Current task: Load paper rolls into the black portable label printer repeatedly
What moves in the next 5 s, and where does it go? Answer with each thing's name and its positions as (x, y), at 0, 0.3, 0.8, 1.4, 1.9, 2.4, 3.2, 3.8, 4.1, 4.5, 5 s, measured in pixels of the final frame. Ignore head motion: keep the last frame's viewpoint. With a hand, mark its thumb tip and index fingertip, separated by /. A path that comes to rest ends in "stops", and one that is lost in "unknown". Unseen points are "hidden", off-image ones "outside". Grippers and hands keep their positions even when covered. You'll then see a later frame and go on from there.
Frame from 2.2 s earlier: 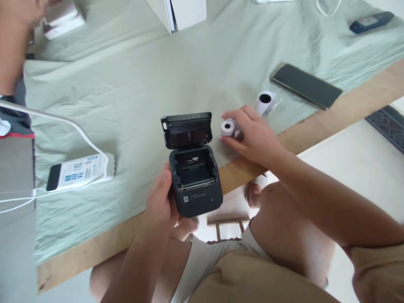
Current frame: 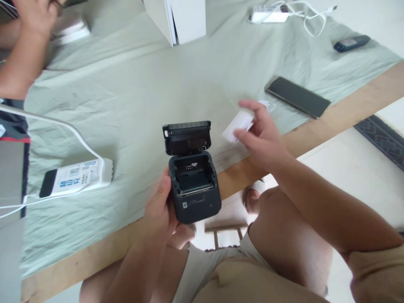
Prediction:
black portable label printer: (193, 178) (194, 178) (194, 178) (194, 178) (194, 176) (194, 176) (196, 185) stops
white paper roll with small core: (238, 126) (229, 134) (229, 134) (230, 133) (229, 146) (193, 177) hidden hidden hidden hidden hidden
left hand: (172, 167)/(182, 167) (172, 167)/(184, 166) (171, 167)/(183, 166) (179, 173)/(184, 165) (188, 178)/(184, 165) (183, 177)/(187, 170) (203, 198)/(179, 160) (190, 182)/(182, 162) stops
right hand: (233, 132)/(232, 110) (228, 141)/(223, 125) (227, 142)/(221, 126) (228, 142)/(221, 127) (220, 163)/(217, 146) (202, 175)/(206, 183) (208, 177)/(201, 150) (202, 183)/(195, 150) (200, 182)/(192, 154) stops

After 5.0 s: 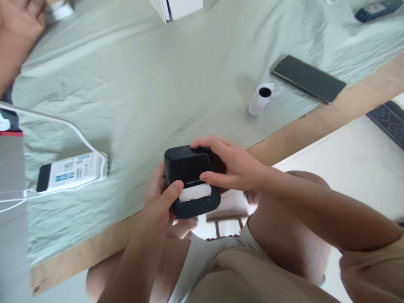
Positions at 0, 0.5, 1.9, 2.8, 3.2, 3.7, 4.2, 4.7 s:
left hand: (186, 175)/(176, 155) (187, 175)/(177, 156) (185, 173)/(175, 155) (164, 162)/(176, 157) (165, 161)/(178, 155) stops

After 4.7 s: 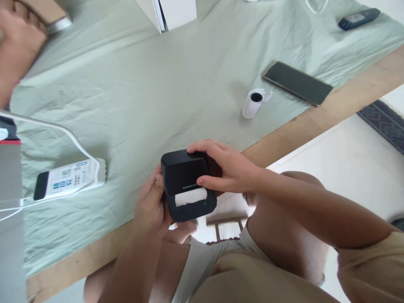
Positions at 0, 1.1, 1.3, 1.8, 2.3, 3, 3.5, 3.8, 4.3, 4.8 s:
black portable label printer: (188, 184) (196, 178) (195, 173) (193, 173) stops
white paper roll with small core: hidden (197, 181) (199, 179) (227, 131) (222, 132) stops
white paper roll with wide black core: (252, 104) (252, 104) (252, 104) (252, 104) (252, 104) (244, 109) (247, 109) (247, 109) (199, 170) (188, 177)
left hand: (164, 164)/(175, 160) (182, 178)/(185, 163) (180, 177)/(182, 163) (176, 176)/(177, 161) (175, 175)/(172, 161) (177, 172)/(173, 159) (176, 172)/(174, 159) (175, 174)/(174, 160) (177, 174)/(175, 160) (176, 175)/(177, 162)
right hand: (194, 182)/(185, 154) (204, 180)/(191, 169) (209, 175)/(190, 155) (217, 142)/(217, 128) (252, 104)/(260, 81) (242, 119)/(237, 101) (245, 117)/(235, 98) (241, 119)/(235, 99) (213, 167)/(211, 163) (194, 179)/(192, 183)

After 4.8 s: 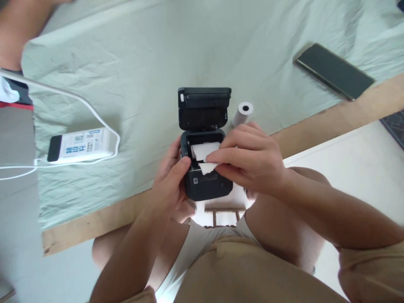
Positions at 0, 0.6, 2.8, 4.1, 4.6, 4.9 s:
left hand: (192, 150)/(192, 139) (212, 180)/(193, 136) (168, 139)/(201, 138) (181, 141)/(195, 152) (169, 141)/(187, 150) (169, 142)/(193, 147)
right hand: (212, 156)/(209, 160) (229, 145)/(232, 110) (216, 153)/(214, 121) (221, 156)/(218, 122) (218, 170)/(212, 129) unknown

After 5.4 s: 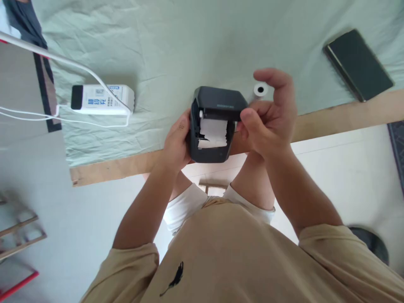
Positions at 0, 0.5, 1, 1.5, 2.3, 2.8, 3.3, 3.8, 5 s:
black portable label printer: (213, 125) (213, 118) (214, 120) (214, 119) (214, 120) (215, 119) (214, 121) (215, 121) (215, 82)
white paper roll with small core: (260, 91) (260, 91) (260, 91) (260, 91) (255, 94) (256, 94) (267, 96) (216, 124) (215, 91)
white paper roll with wide black core: (213, 131) (213, 128) (215, 130) (245, 110) (287, 83) stops
left hand: (189, 108)/(202, 114) (200, 118)/(206, 112) (200, 117)/(207, 113) (198, 117)/(206, 117) (200, 116)/(208, 116) (199, 116)/(208, 118) (201, 116)/(207, 119) (204, 114)/(206, 118) (220, 94)/(208, 67)
right hand: (238, 109)/(250, 80) (224, 121)/(220, 119) (224, 130)/(216, 113) unknown

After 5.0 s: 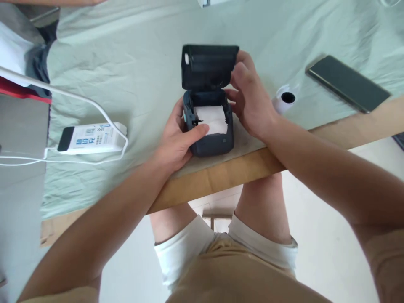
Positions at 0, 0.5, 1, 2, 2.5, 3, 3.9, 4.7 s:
black portable label printer: (209, 109) (207, 119) (201, 120) (206, 114) (213, 103) stops
white paper roll with small core: (210, 118) hidden hidden hidden (214, 113) (228, 108) hidden (317, 86)
white paper roll with wide black core: (284, 101) (284, 101) (284, 101) (284, 101) (284, 101) (284, 101) (284, 101) (262, 106)
left hand: (215, 121)/(200, 97) (206, 113)/(198, 104) (194, 112)/(194, 104) (182, 105)/(199, 105) (193, 104)/(207, 108) (196, 106)/(205, 110) (195, 105)/(206, 108) (191, 102)/(208, 109)

